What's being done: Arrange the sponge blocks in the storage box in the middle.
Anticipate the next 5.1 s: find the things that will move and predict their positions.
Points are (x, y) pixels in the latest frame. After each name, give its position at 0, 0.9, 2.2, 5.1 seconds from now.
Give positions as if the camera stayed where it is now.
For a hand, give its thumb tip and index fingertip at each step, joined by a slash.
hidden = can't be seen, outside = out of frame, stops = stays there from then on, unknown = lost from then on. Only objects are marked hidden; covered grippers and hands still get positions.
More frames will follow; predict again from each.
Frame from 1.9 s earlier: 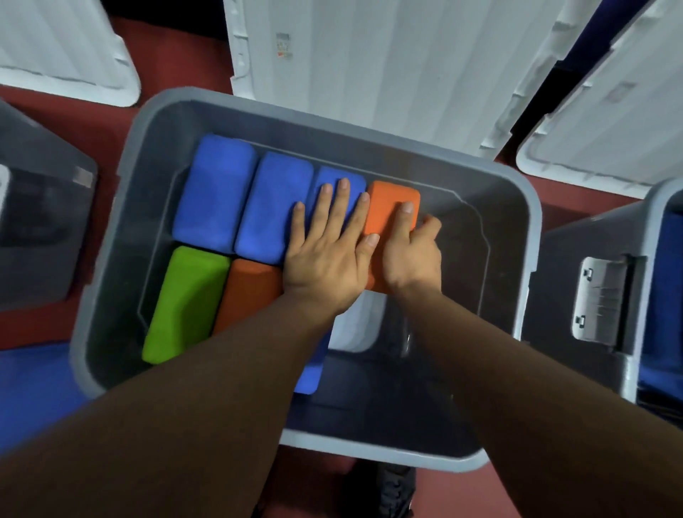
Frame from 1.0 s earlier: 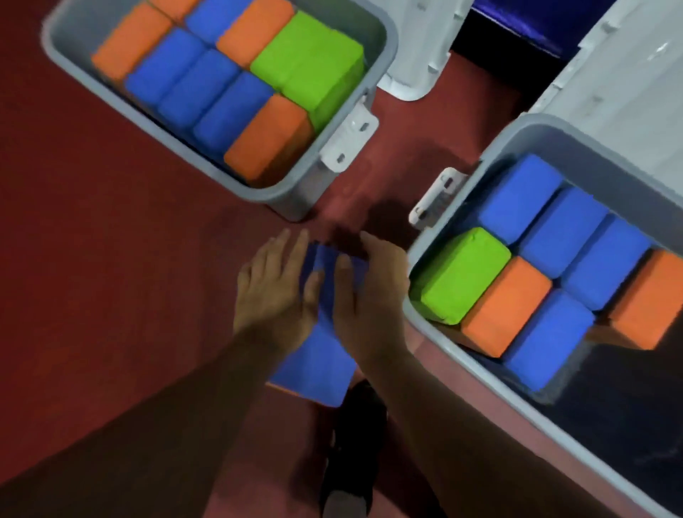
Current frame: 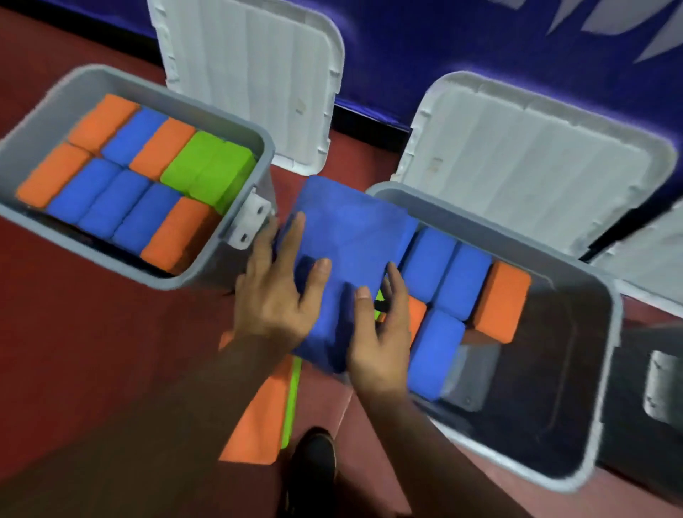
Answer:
blue sponge block: (341, 267) (610, 440) (480, 362) (485, 386)
left hand: (323, 259)/(298, 220) (643, 394)/(576, 340) (473, 345)/(463, 317) unknown
right hand: (362, 289)/(387, 261) (657, 395)/(631, 371) (502, 344)/(519, 330) unknown

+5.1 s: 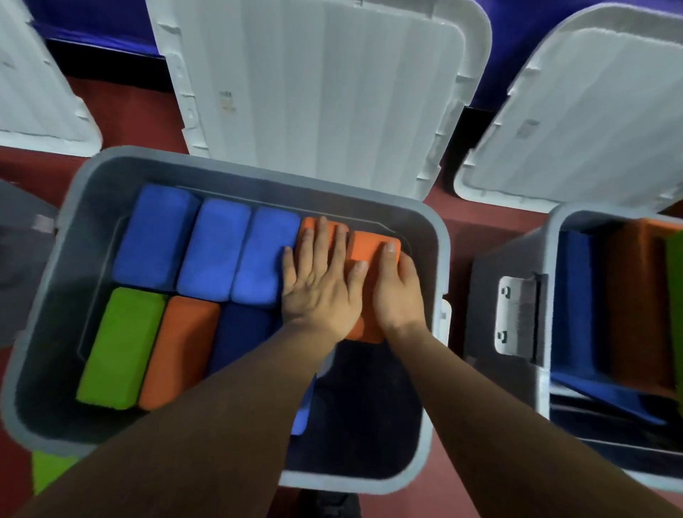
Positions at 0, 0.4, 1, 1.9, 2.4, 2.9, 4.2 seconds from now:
green sponge block: (53, 470) (53, 470) (53, 470) (69, 452) outside (356, 509) (350, 369)

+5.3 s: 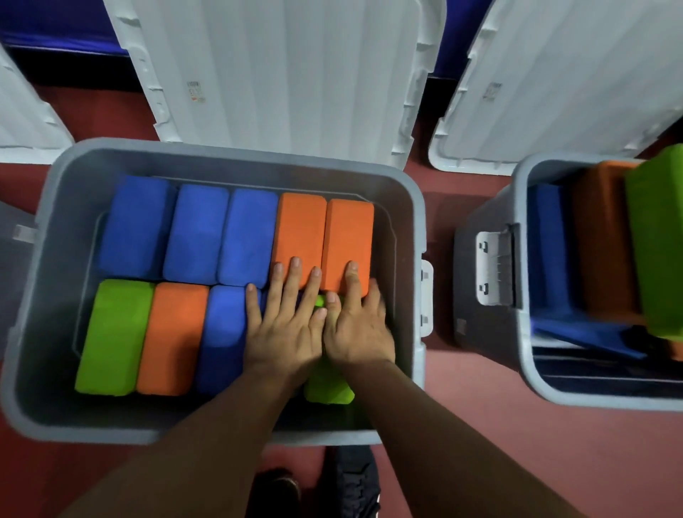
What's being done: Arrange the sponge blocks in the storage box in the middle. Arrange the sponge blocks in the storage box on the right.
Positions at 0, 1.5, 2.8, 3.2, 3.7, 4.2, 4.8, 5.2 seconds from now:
green sponge block: (331, 352) (340, 333) stops
green sponge block: (658, 240) (667, 240) outside outside (447, 488) (455, 513) stops
orange sponge block: (605, 240) (605, 240) (605, 240) (605, 240) (605, 240) (454, 344) (461, 434) (463, 473)
left hand: (319, 303)/(310, 273) outside outside outside (437, 490)/(402, 457) (501, 412)/(471, 373) (517, 505)/(449, 436) (476, 508)/(411, 493)
right hand: (331, 292)/(352, 261) outside outside outside (466, 482)/(469, 436) (502, 434)/(507, 377) (523, 499)/(489, 468) (498, 471)/(475, 472)

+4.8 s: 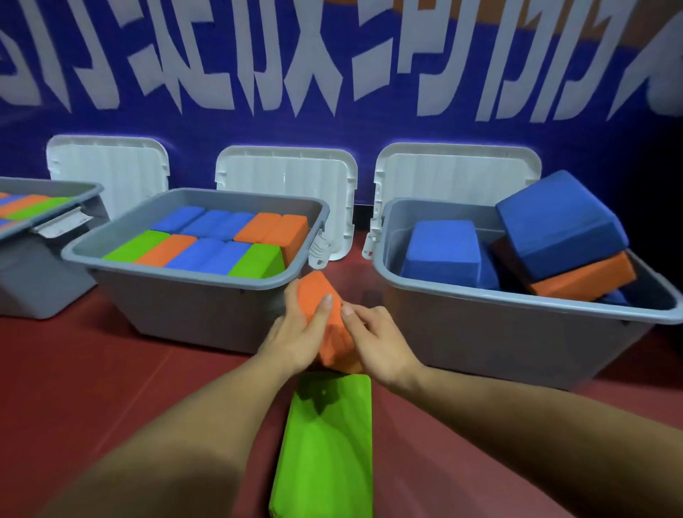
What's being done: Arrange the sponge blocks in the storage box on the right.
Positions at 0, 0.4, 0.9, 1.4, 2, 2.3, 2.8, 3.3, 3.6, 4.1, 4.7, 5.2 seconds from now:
orange sponge block: (329, 320) (328, 363) (323, 396) (340, 377) stops
blue sponge block: (560, 224) (560, 224) (560, 224) (560, 224) (560, 224) (553, 223) (549, 226) (557, 195) (508, 168) (343, 231) (363, 334) (356, 360)
orange sponge block: (578, 278) (578, 278) (578, 278) (578, 278) (578, 278) (556, 286) (562, 289) (556, 269) (494, 246) (326, 315) (341, 443) (339, 465)
left hand: (331, 295)/(302, 280) (310, 323)/(273, 359) (315, 354)/(288, 355) (366, 245)/(357, 264) (520, 231)/(485, 235) (536, 228)/(498, 233) (544, 228)/(500, 242) (539, 200)/(504, 202) (490, 165)/(462, 177) (314, 222)/(288, 238) (319, 338)/(304, 349) (336, 338)/(307, 335)
right hand: (343, 305)/(332, 310) (353, 346)/(345, 374) (348, 353)/(359, 376) (408, 265)/(415, 280) (587, 216)/(637, 198) (584, 232)/(626, 216) (611, 232)/(619, 236) (609, 213)/(618, 233) (557, 178)/(553, 213) (366, 236)/(384, 236) (401, 357)/(420, 347) (393, 367)/(415, 361)

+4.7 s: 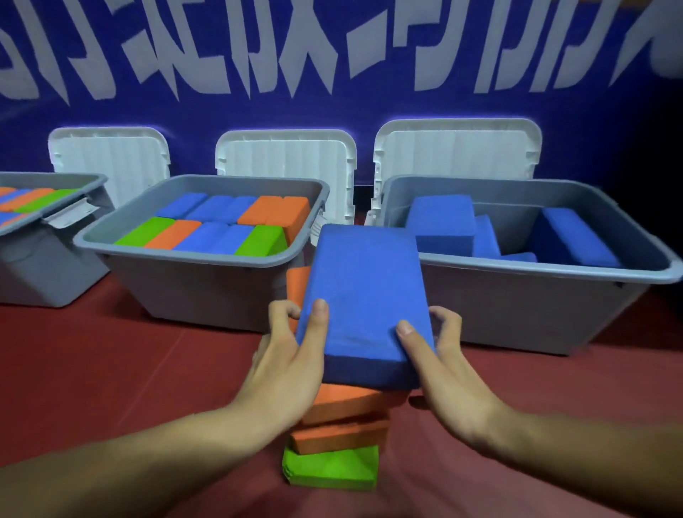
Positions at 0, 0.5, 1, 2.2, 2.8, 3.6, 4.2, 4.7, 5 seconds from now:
blue sponge block: (365, 303) (360, 328) (352, 297) stops
orange sponge block: (347, 398) (346, 419) (346, 419) hidden hidden hidden hidden hidden hidden
blue sponge block: (441, 223) (441, 223) (441, 223) (445, 225) (446, 236) (344, 311) (316, 324) stops
left hand: (322, 301)/(309, 315) (338, 304)/(312, 304) (445, 220)/(419, 222) (443, 215)/(406, 218) (457, 206)/(413, 206) (359, 250)/(298, 258) (452, 163)/(427, 177) (478, 208)/(457, 223) (462, 235)/(445, 250)
right hand: (399, 316)/(418, 310) (392, 327)/(415, 324) (454, 239)/(470, 243) (482, 220)/(488, 223) (489, 210)/(493, 226) (392, 267)/(408, 256) (465, 183)/(477, 193) (506, 215)/(516, 226) (494, 224)/(503, 244)

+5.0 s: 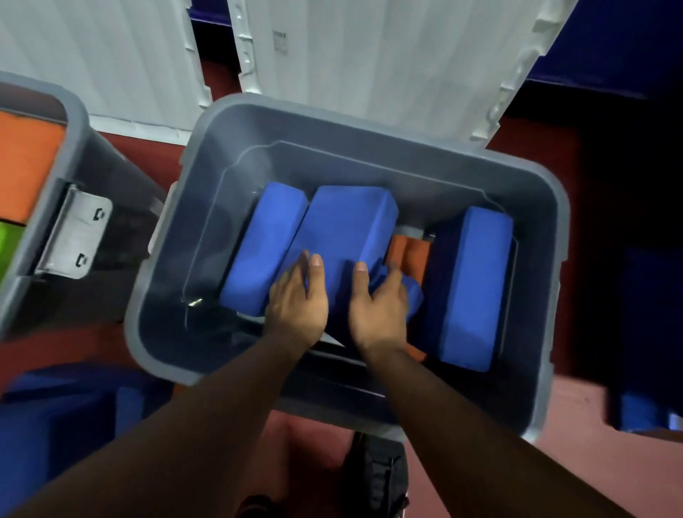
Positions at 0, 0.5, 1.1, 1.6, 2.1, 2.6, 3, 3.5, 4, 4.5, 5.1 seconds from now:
blue sponge block: (341, 246) (341, 243) (416, 260) (470, 274) (484, 284) (495, 281) stops
blue sponge block: (264, 248) (264, 248) (264, 248) (264, 248) (264, 248) (283, 228) (286, 242) (265, 189) (253, 192) (259, 182) (251, 183)
left hand: (312, 260)/(301, 255) (312, 270)/(317, 261) (353, 238)/(331, 218) (442, 260)/(413, 235) (387, 241)/(377, 229) (265, 195)/(255, 190) (273, 177)/(277, 185) (234, 153)/(240, 154) (221, 167)/(225, 160) (235, 166)/(231, 148) (274, 243)/(283, 241)
right hand: (358, 260)/(384, 259) (355, 248)/(387, 234) (458, 270)/(501, 240) (528, 306)/(551, 276) (480, 266)/(498, 230) (312, 220)/(328, 211) (305, 183)/(302, 190) (279, 158)/(280, 173) (270, 167)/(293, 163) (269, 166)/(296, 157) (337, 241)/(353, 235)

